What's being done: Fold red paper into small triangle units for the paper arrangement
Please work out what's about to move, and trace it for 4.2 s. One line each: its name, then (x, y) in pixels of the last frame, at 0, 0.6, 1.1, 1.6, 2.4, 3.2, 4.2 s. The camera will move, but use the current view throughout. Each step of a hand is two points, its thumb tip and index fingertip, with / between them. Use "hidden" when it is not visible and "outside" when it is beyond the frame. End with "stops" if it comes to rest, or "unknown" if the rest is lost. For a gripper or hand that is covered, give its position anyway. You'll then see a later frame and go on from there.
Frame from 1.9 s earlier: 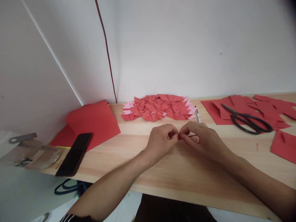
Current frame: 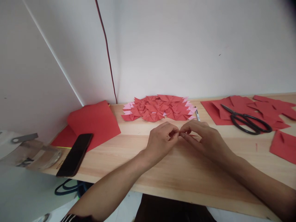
small folded red paper piece: (179, 133) (180, 134) (180, 133) (180, 134) (180, 127) (183, 128) (180, 125)
left hand: (176, 134)/(178, 136) (175, 133)/(177, 135) (175, 133)/(178, 134) (174, 133)/(176, 133) (176, 130)/(179, 132) (184, 134)/(184, 133) (182, 131)/(184, 129)
right hand: (184, 133)/(183, 136) (185, 132)/(187, 137) (185, 133)/(185, 136) (184, 132)/(185, 136) (186, 129)/(186, 128) (187, 127)/(186, 127) (187, 127)/(185, 125)

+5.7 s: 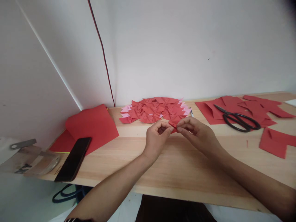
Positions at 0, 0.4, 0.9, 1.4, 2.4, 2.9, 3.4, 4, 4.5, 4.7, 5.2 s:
left hand: (173, 128)/(172, 129) (172, 128)/(171, 130) (175, 128)/(168, 124) (175, 129)/(173, 131) (175, 131)/(173, 127) (174, 131)/(174, 130) (173, 131)/(170, 132) (173, 132)/(165, 130) (175, 134)/(170, 139) stops
right hand: (178, 128)/(179, 127) (176, 130)/(176, 132) (178, 129)/(179, 134) (179, 130)/(179, 133) (180, 129)/(181, 133) (180, 130)/(180, 134) (178, 132)/(179, 136) (177, 133)/(177, 136) (177, 135)/(181, 139) (178, 135)/(181, 138) (177, 134)/(179, 137)

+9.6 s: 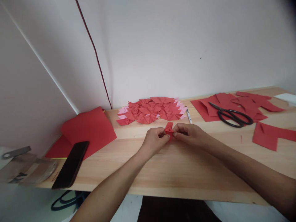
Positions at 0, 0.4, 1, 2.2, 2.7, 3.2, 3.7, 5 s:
left hand: (168, 137)/(167, 141) (170, 137)/(168, 142) (171, 135)/(168, 138) (169, 134)/(166, 139) (168, 131)/(168, 135) (172, 131)/(174, 134) (173, 135)/(174, 135) (171, 132)/(171, 137)
right hand: (174, 135)/(177, 137) (174, 135)/(178, 138) (175, 135)/(178, 137) (173, 132)/(174, 135) (175, 131)/(173, 129) (175, 129)/(177, 129) (175, 128)/(178, 128) (173, 133)/(176, 136)

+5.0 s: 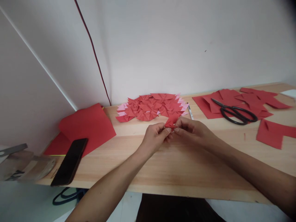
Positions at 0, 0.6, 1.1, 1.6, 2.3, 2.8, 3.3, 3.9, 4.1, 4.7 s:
left hand: (173, 129)/(172, 134) (172, 133)/(170, 136) (169, 134)/(166, 138) (169, 132)/(169, 137) (173, 134)/(169, 136) (167, 136)/(170, 138) (171, 135)/(169, 138) (170, 135)/(170, 139) (170, 136)/(171, 139) (171, 139)/(172, 139)
right hand: (175, 131)/(177, 133) (175, 132)/(179, 136) (175, 134)/(179, 138) (175, 134)/(176, 138) (174, 135)/(182, 139) (175, 137)/(177, 141) (173, 135)/(177, 140) (176, 137)/(175, 142) stops

